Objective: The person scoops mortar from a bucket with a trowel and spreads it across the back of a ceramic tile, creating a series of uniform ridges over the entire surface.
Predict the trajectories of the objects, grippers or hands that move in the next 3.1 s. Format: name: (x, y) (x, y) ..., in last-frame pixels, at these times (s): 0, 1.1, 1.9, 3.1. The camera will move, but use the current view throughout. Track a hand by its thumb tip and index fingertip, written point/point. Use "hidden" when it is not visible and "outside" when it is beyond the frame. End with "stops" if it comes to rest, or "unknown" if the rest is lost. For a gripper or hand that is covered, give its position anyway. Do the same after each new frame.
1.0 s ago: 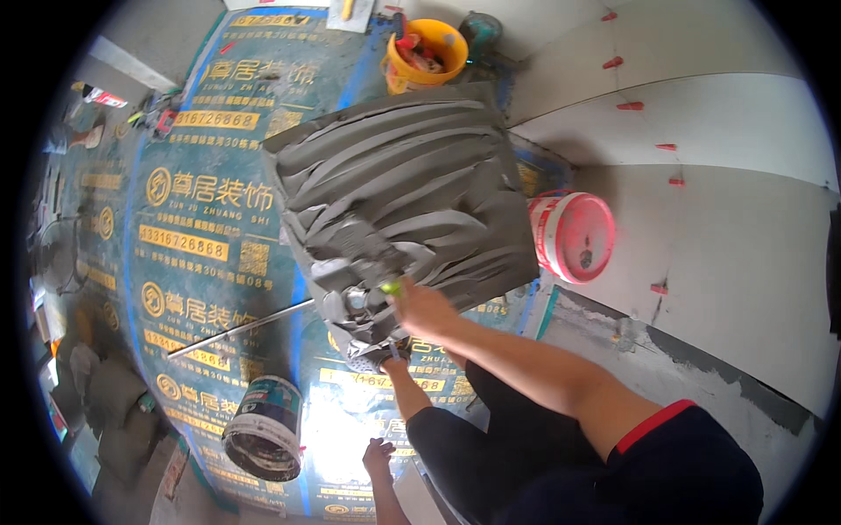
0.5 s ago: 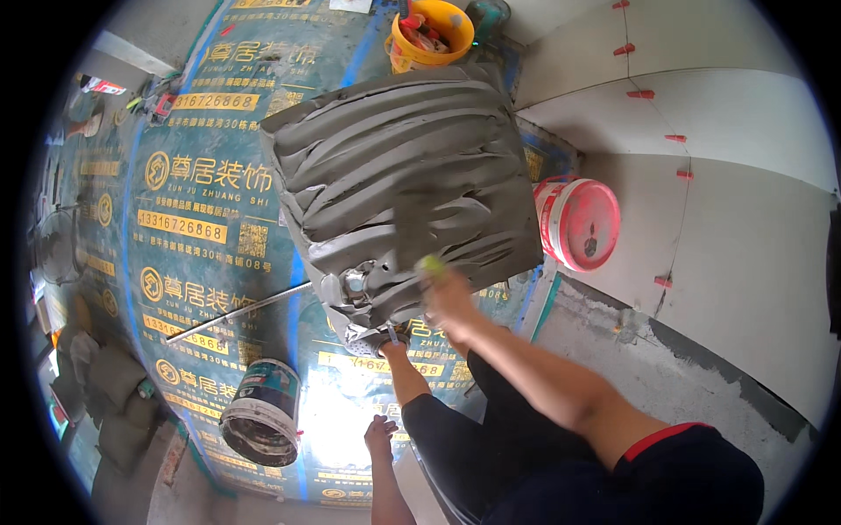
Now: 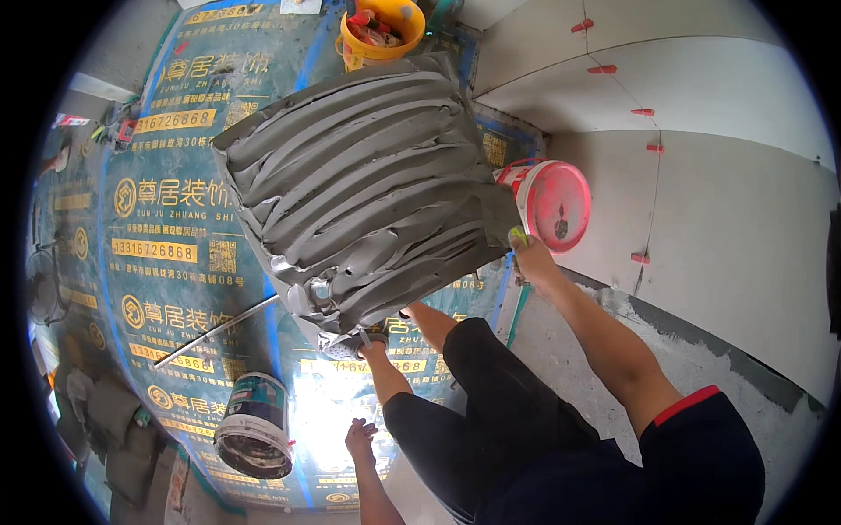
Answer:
trowel with green handle: (505, 219) (402, 323) (510, 296) (520, 271)
left hand: (354, 419)/(365, 421) (320, 433)/(330, 434) (345, 429)/(352, 435) (366, 415)/(369, 422)
right hand: (504, 247)/(504, 250) (423, 365)/(433, 350) (514, 330)/(513, 334) (523, 315)/(529, 306)

